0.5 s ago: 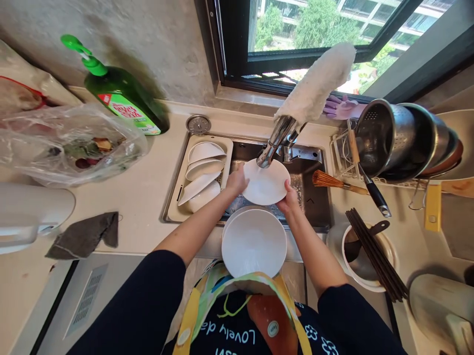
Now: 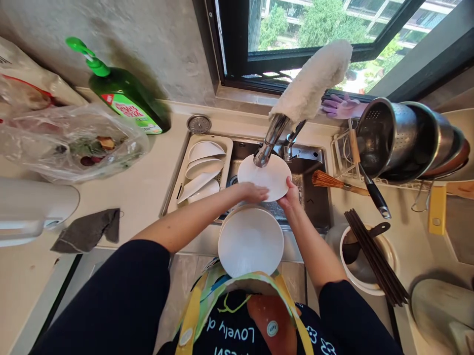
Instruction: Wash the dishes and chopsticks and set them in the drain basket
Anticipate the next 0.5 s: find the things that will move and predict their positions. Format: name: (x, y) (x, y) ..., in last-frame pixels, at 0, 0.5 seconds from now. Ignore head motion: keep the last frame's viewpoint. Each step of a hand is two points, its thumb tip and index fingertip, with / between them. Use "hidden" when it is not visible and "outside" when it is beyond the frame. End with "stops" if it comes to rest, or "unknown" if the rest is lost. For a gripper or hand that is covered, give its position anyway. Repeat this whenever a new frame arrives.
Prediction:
left hand: (266, 198)/(270, 194) (248, 211)/(243, 208)

